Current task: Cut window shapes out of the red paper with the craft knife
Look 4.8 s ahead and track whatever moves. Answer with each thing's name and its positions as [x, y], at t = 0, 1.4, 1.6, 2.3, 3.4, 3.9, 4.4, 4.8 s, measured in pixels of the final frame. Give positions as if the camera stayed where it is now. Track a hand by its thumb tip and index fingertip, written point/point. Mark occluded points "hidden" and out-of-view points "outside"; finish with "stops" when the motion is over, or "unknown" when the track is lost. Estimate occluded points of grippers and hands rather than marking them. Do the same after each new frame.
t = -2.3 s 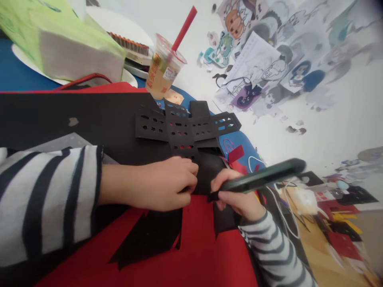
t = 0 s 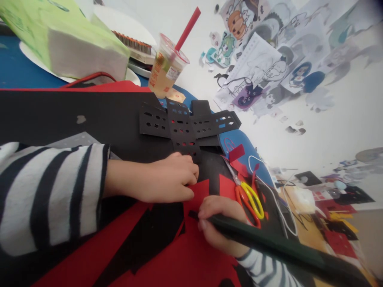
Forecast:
dark green craft knife: [275, 246] [273, 251] [278, 246] [278, 252] [278, 246] [279, 253] [281, 246] [279, 244]
left hand: [191, 191]/[181, 199] [184, 201]/[178, 201] stops

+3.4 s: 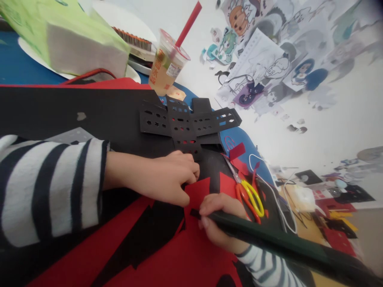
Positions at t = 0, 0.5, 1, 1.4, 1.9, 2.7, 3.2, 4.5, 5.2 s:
dark green craft knife: [278, 242] [279, 249] [281, 243] [279, 241] [276, 254] [282, 246] [281, 252] [289, 228] [227, 207]
red paper sheet with folded flaps: [193, 255] [193, 256] [193, 254] [192, 255] [193, 256] [192, 257] [191, 258] [199, 241] [198, 206]
left hand: [185, 197]/[181, 200] [186, 199]/[181, 200] [185, 198]/[180, 199] [186, 197]/[181, 199] [185, 198]/[180, 199] [185, 196]/[180, 199] [184, 197]/[180, 198] [188, 198]/[184, 200] [191, 188]/[191, 194]
right hand: [205, 215]/[202, 220] [203, 217]/[199, 224] [204, 216]/[202, 220] [205, 215]/[204, 220] [202, 219]/[198, 227] [203, 216]/[200, 223] [203, 218]/[200, 225] [227, 195]/[226, 193] [219, 174]/[225, 172]

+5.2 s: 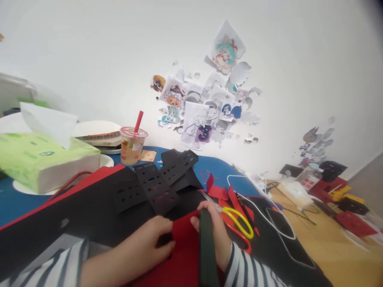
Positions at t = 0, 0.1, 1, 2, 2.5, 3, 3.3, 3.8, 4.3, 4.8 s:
dark green craft knife: [206, 249] [208, 247] [220, 246] [226, 238] [234, 245] [235, 248] [236, 250] [235, 261] stops
red paper sheet with folded flaps: [181, 261] [182, 260] [191, 256] [172, 281] outside outside outside stops
left hand: [172, 244]/[174, 250] [173, 245]/[179, 253] [179, 234]/[174, 246] [168, 255]/[189, 226] [171, 258]/[189, 233] [172, 256]/[189, 238] [172, 257]/[189, 235] stops
right hand: [192, 218]/[198, 213] [191, 219]/[197, 214] [189, 222]/[193, 216] [187, 253]/[182, 254] [188, 256]/[183, 263] [187, 253]/[183, 260] [187, 253]/[183, 261] [189, 254]/[182, 264] stops

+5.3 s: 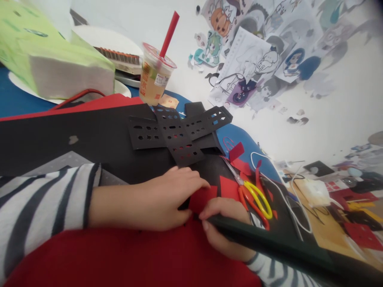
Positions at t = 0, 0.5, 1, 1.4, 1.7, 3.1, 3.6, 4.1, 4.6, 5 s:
dark green craft knife: [282, 250] [282, 250] [284, 246] [285, 247] [281, 249] [281, 233] [281, 235] [281, 234] [285, 240] [286, 238]

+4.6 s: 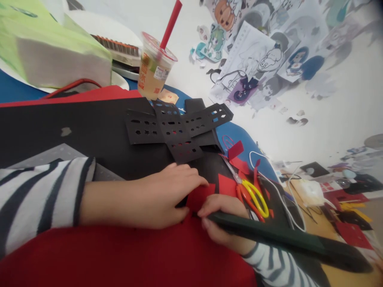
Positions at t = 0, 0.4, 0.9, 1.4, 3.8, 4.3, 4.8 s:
dark green craft knife: [284, 239] [284, 238] [300, 235] [285, 216] [274, 214] [287, 224] [276, 231]
red paper sheet with folded flaps: [163, 254] [164, 253] [178, 248] [208, 245] [176, 231] [171, 239] [162, 248]
left hand: [183, 205]/[207, 193] [185, 205]/[207, 193] [184, 208]/[210, 189] [186, 216]/[212, 184] [173, 215]/[184, 204] [182, 209]/[192, 190] [190, 199]/[186, 207]
right hand: [205, 216]/[200, 222] [205, 214]/[200, 220] [227, 189]/[226, 186] [230, 173]/[218, 170] [221, 200]/[218, 195] [216, 202]/[219, 202] [208, 213]/[203, 214]

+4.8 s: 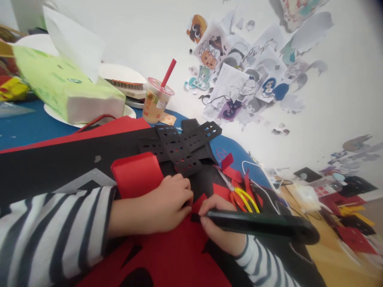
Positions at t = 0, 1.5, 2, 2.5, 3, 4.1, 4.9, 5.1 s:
dark green craft knife: [256, 225] [254, 248] [256, 249] [253, 253] [254, 254] [258, 253] stops
right hand: [204, 216]/[199, 217] [203, 220]/[196, 223] [203, 221]/[198, 223] [203, 221]/[196, 224] [203, 222]/[197, 223] [202, 226]/[197, 226] stops

